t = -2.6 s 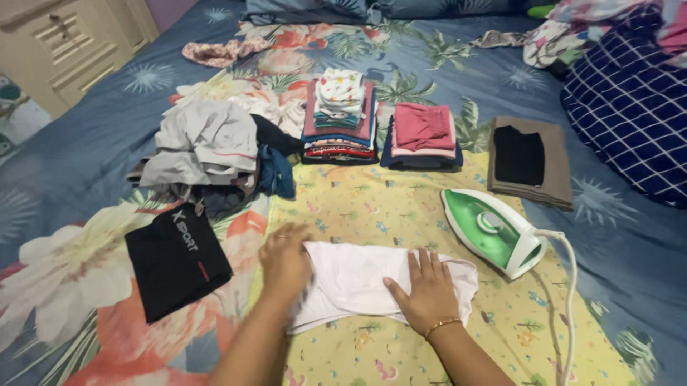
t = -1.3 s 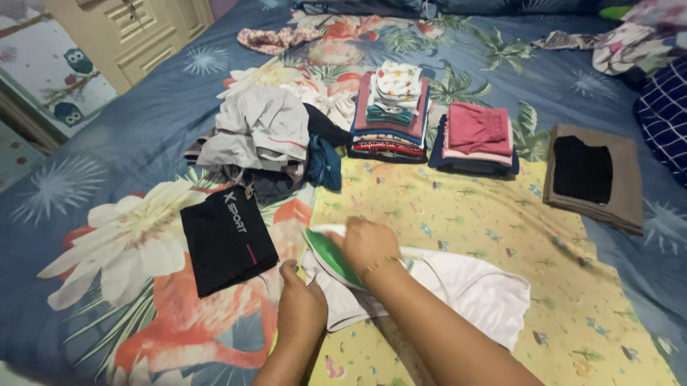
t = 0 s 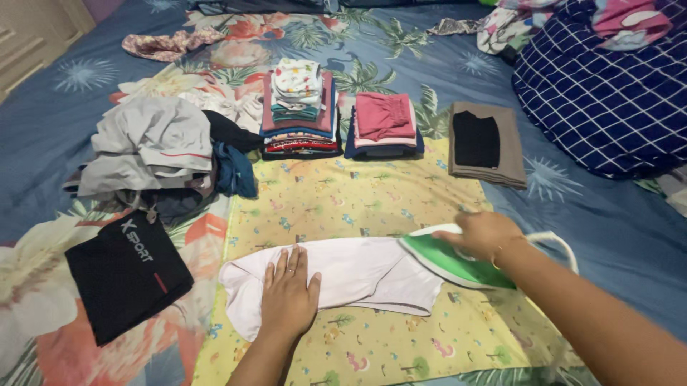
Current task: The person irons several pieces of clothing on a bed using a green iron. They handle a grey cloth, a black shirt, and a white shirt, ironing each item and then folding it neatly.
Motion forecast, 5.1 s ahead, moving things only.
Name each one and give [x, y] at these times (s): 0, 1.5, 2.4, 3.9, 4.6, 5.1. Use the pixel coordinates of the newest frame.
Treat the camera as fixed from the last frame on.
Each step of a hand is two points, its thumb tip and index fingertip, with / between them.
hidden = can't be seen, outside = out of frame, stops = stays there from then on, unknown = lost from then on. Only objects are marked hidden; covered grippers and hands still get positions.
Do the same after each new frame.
green and white iron: [462, 261] [457, 235] [312, 252] [458, 245] [459, 245] [363, 269]
small white garment: [338, 279] [371, 274] [360, 289] [345, 267] [367, 266] [348, 298]
left hand: [316, 276]/[300, 251] [330, 288]/[301, 270] [310, 314]/[287, 318] [316, 241]/[303, 217] [392, 289]/[367, 251] [322, 294]/[296, 275]
right hand: [433, 236]/[459, 231] [443, 200]/[468, 208] [285, 236]/[314, 225] [436, 215]/[463, 222] [436, 213]/[464, 219] [334, 248]/[365, 241]

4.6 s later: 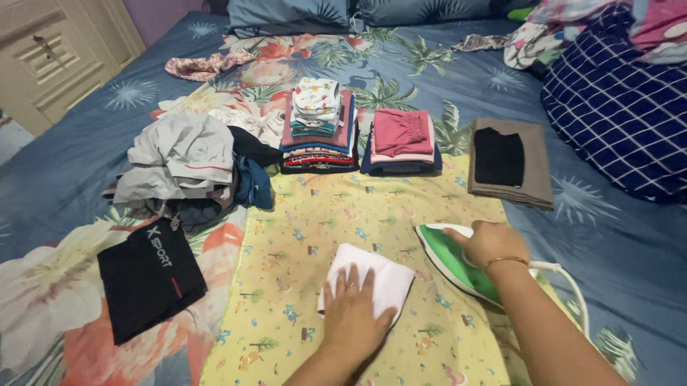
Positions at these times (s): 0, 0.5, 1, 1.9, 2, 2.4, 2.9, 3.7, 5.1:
green and white iron: [467, 263] [370, 281] [418, 266] [414, 329] [451, 311] [472, 295] [469, 291] [371, 267] [433, 293]
small white garment: [370, 281] [349, 314] [355, 296] [359, 289] [360, 292] [350, 215] [364, 276] [337, 282] [359, 270]
left hand: [395, 305]/[371, 265] [325, 306]/[301, 287] [323, 310]/[304, 296] [333, 285]/[319, 287] [345, 285]/[340, 282] [343, 252]/[345, 233] [336, 279]/[326, 269] [306, 271]/[302, 274] [350, 276]/[331, 240]
right hand: [444, 229]/[474, 235] [338, 261]/[370, 255] [381, 246]/[415, 243] [388, 339]/[411, 307] [423, 312]/[445, 293] [450, 261]/[482, 272] [446, 256]/[478, 268] [340, 242]/[364, 235] [403, 287]/[427, 271]

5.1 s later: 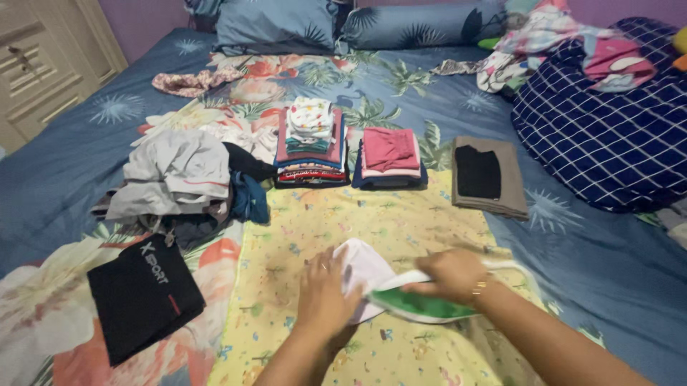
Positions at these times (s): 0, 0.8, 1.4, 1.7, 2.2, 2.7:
green and white iron: [429, 297] [485, 277] [505, 284] stops
small white garment: [367, 274] [380, 276] [607, 179] [608, 209] [571, 230] [542, 238]
left hand: [355, 282]/[335, 248] [363, 265]/[366, 266] [579, 188]/[575, 178] [561, 202]/[535, 180] [475, 207]/[456, 186] [359, 214]/[343, 191]
right hand: [405, 290]/[425, 275] [471, 242]/[495, 242] [608, 197]/[596, 184] [589, 236]/[607, 219] [545, 233]/[579, 210] [357, 225]/[366, 197]

